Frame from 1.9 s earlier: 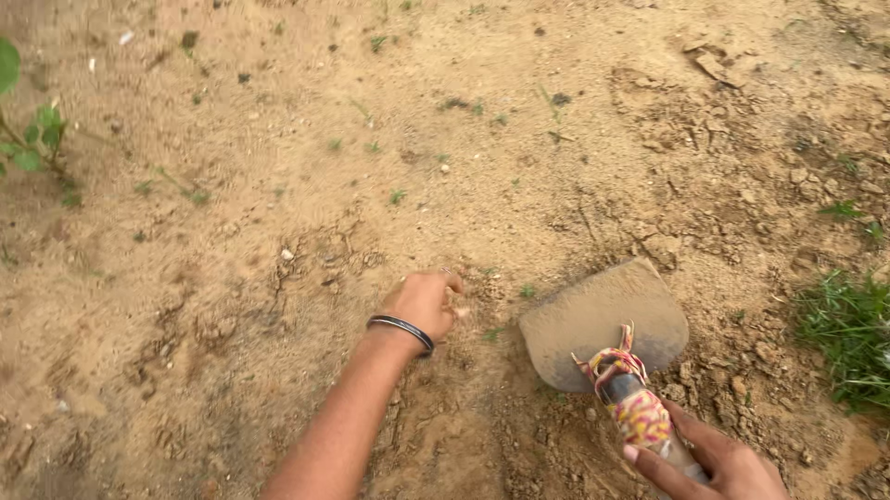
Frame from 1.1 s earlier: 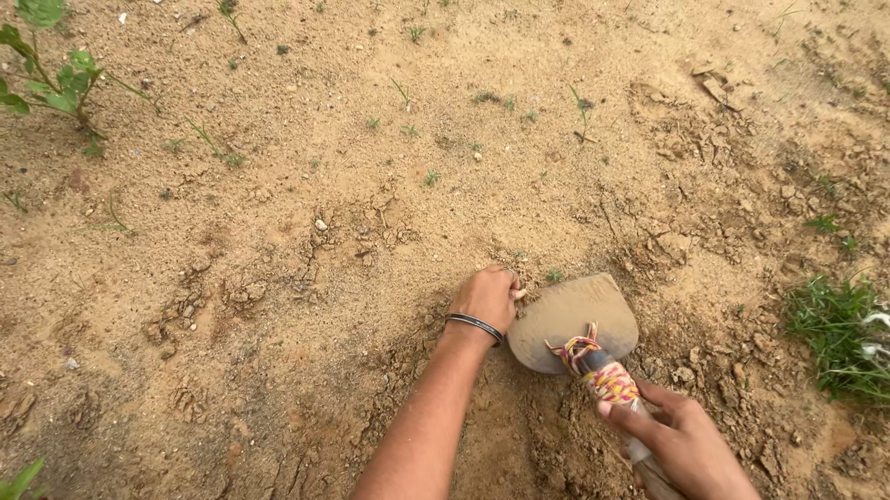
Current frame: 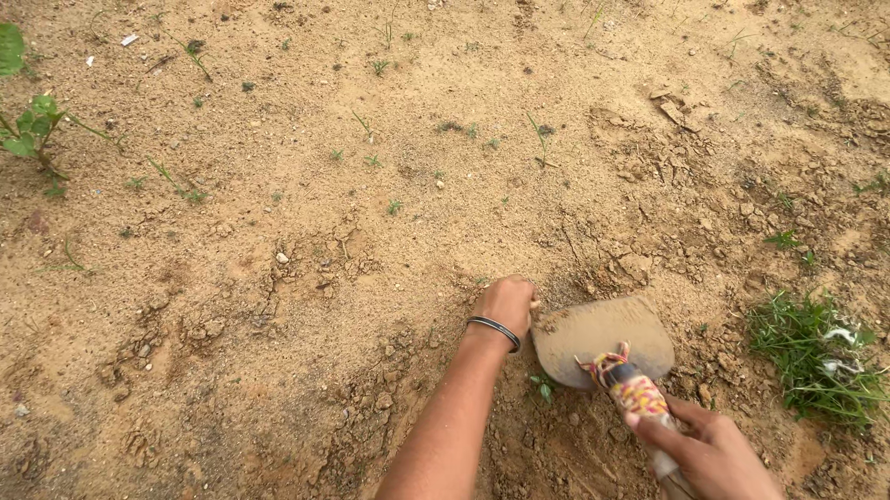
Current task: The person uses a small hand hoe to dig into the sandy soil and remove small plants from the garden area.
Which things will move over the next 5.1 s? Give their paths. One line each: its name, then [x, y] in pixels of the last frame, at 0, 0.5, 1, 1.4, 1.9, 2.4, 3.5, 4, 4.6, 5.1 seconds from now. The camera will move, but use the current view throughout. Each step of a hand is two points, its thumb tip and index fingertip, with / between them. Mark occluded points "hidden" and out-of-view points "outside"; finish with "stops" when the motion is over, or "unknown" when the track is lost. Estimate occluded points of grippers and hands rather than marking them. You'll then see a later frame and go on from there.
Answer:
small hand hoe with string-wrapped handle: [615, 367] [624, 368] [610, 359] [572, 329] [540, 302] [481, 331] [483, 319] [463, 289] [484, 247] outside
small green weed tuft: [519, 298] [521, 301] [482, 302] [451, 302] [412, 302] [399, 297] [416, 288] [444, 233] [485, 149] hidden
left hand: [522, 303]/[526, 303] [520, 312]/[517, 305] [477, 274]/[481, 274] [473, 278]/[471, 278] [426, 312]/[416, 306] [409, 302]/[413, 301] [416, 297]/[424, 290] [419, 257]/[411, 257] [502, 164]/[480, 158] [768, 239]/[736, 237]
right hand: [631, 416]/[642, 426] [648, 418]/[655, 426] [627, 408]/[633, 406] [588, 383]/[606, 365] [551, 355]/[581, 331] [494, 373]/[514, 366] [500, 362]/[517, 356] [483, 316]/[507, 307] [503, 261]/[521, 254] outside

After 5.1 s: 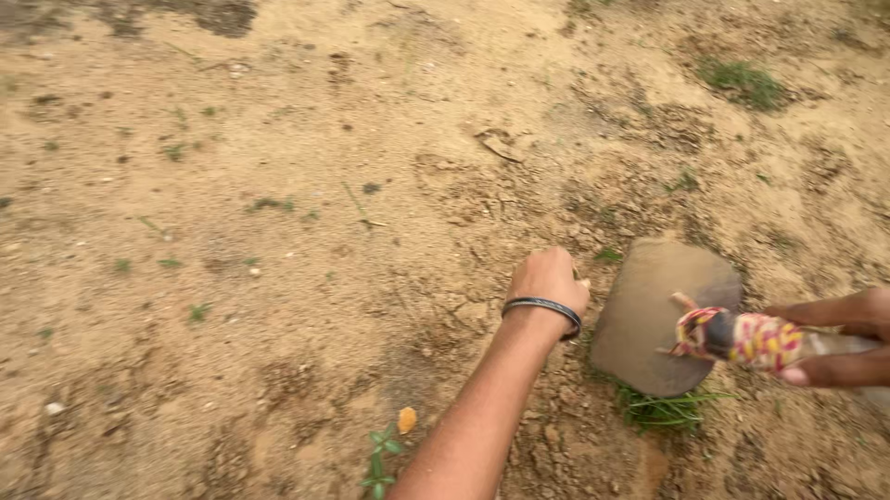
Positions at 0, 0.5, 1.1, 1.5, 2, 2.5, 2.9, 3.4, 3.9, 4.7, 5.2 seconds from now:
small hand hoe with string-wrapped handle: [698, 331] [689, 301] [366, 320] [314, 329] [316, 320] [373, 293] [446, 280] [398, 288] [390, 261] [407, 245] [313, 264]
left hand: [585, 286]/[563, 284] [588, 328]/[599, 304] [141, 420]/[162, 322] outside [246, 297]/[259, 275] [269, 273]/[281, 248] [344, 284]/[323, 274] [332, 256]/[337, 256] [311, 263]/[316, 267] [302, 264]/[297, 256] [259, 245]/[256, 249]
right hand: [768, 375]/[764, 330] [747, 349]/[745, 286] [397, 334]/[417, 295] [353, 327]/[356, 298] [341, 306]/[358, 287] [411, 285]/[434, 259] [485, 271]/[506, 270] [430, 299]/[460, 302] [413, 273]/[439, 272] [442, 255]/[479, 249] [344, 272]/[367, 274]

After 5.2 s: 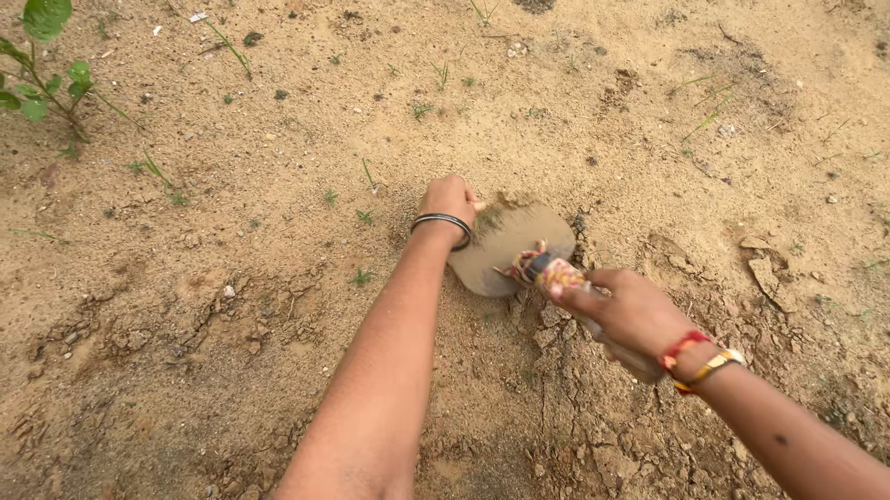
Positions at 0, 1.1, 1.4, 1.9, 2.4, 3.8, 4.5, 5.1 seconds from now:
small hand hoe with string-wrapped handle: [531, 264] [469, 245] [459, 256] [442, 268] [431, 288] [348, 251] [295, 238] [276, 246]
left hand: [480, 205]/[475, 207] [363, 216]/[353, 219] [351, 205]/[347, 205] [354, 204]/[359, 202] [353, 227]/[354, 226] [243, 210]/[254, 217] [206, 221]/[214, 228] [208, 218]/[200, 215]
right hand: [561, 294]/[576, 301] [491, 266]/[514, 261] [479, 280]/[508, 270] [471, 297]/[497, 311] [453, 324]/[485, 319] [361, 279]/[399, 282] [314, 267]/[353, 261] [290, 271]/[338, 262]

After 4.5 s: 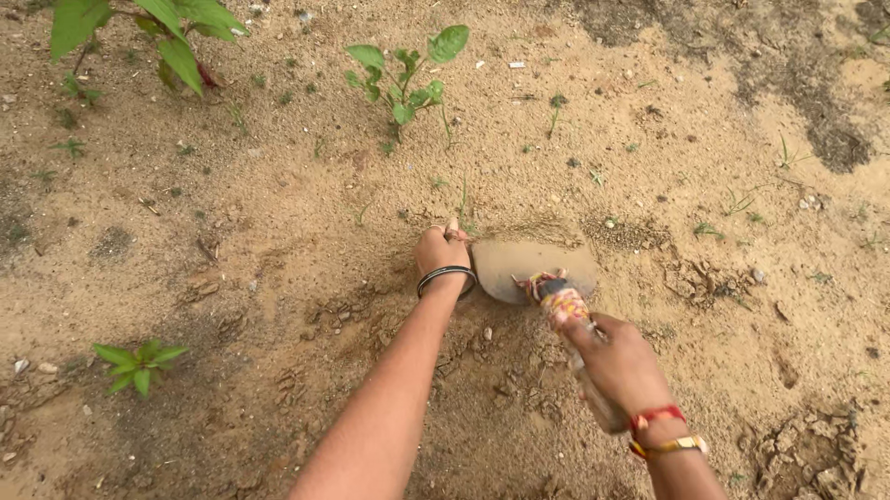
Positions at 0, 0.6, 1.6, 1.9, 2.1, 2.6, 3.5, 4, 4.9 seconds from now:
small hand hoe with string-wrapped handle: [548, 287] [518, 283] [598, 238] [602, 243] [603, 271] [587, 256] [556, 241] [564, 223] [552, 206]
bunch of thin grass weeds: hidden hidden hidden hidden hidden hidden hidden [432, 194] [451, 189]
left hand: [457, 231]/[457, 238] [459, 228]/[449, 221] [474, 268]/[466, 270] [471, 233]/[453, 233] [499, 232]/[477, 235] [493, 251]/[485, 248] [483, 207]/[481, 206] [437, 202]/[433, 197] [454, 195]/[453, 192]
right hand: [571, 329]/[588, 330] [539, 319]/[568, 322] [649, 196]/[645, 184] [664, 255]/[658, 238] [637, 314]/[638, 298] [596, 290]/[625, 287] [560, 266]/[592, 278] [554, 246]/[589, 256] [550, 231]/[584, 245]

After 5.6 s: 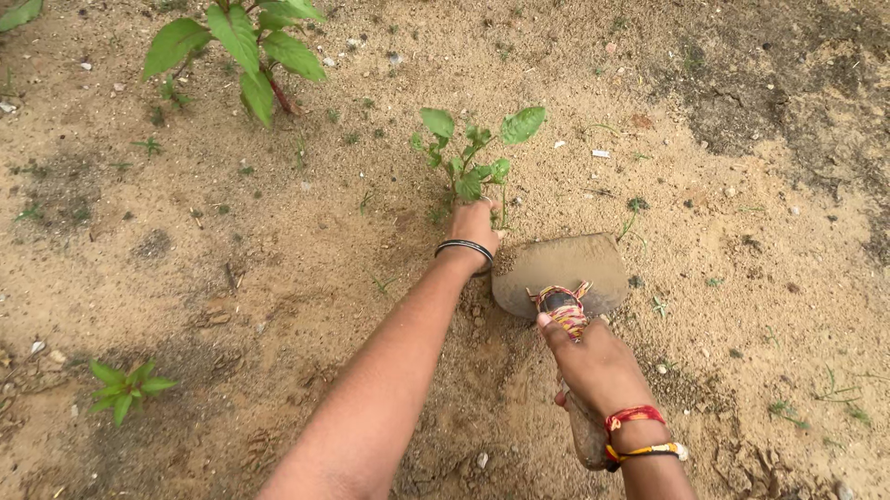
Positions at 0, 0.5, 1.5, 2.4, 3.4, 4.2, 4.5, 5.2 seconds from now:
small hand hoe with string-wrapped handle: [559, 296] [559, 292] [645, 328] [733, 373] [738, 390] [788, 406] [789, 407] [799, 391]
bunch of thin grass weeds: [496, 215] [504, 214] [563, 232] [593, 253] [612, 283] [635, 282] [671, 309] [705, 282]
left hand: [503, 233]/[495, 213] [506, 222]/[504, 222] [558, 244]/[545, 232] [610, 274]/[588, 270] [606, 294]/[596, 282] [645, 295]/[638, 287] [651, 324]/[650, 314] [672, 287]/[672, 283]
right hand: [543, 318]/[574, 346] [551, 309]/[565, 321] [633, 345]/[646, 376] [735, 394]/[742, 435] [735, 402]/[741, 445] [793, 425]/[794, 460] [788, 420]/[786, 466] [796, 405]/[798, 447]

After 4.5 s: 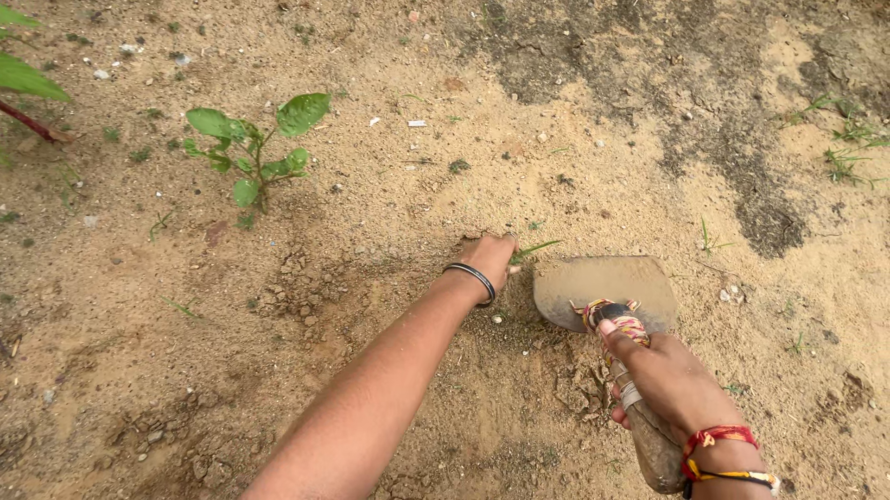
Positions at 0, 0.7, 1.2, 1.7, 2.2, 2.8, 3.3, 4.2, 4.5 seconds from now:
small hand hoe with string-wrapped handle: [609, 312] [613, 296] [613, 292] [572, 269] [371, 299] [289, 338] [237, 341] [202, 344] [168, 345]
bunch of thin grass weeds: [523, 253] [544, 219] [543, 219] [422, 214] [170, 267] [244, 306] [141, 304] [162, 308] [148, 310]
left hand: [508, 272]/[508, 262] [518, 232]/[520, 228] [520, 234]/[523, 225] [422, 230]/[415, 223] [161, 299]/[159, 302] [245, 331]/[234, 322] [155, 319]/[159, 321] [153, 338]/[154, 325] [139, 346]/[139, 329]
right hand: [606, 325]/[620, 364] [608, 310]/[627, 344] [604, 301]/[619, 337] [556, 291]/[594, 310] [359, 343]/[424, 344] [278, 368]/[353, 361] [226, 378]/[294, 361] [201, 386]/[276, 372] [157, 386]/[230, 369]

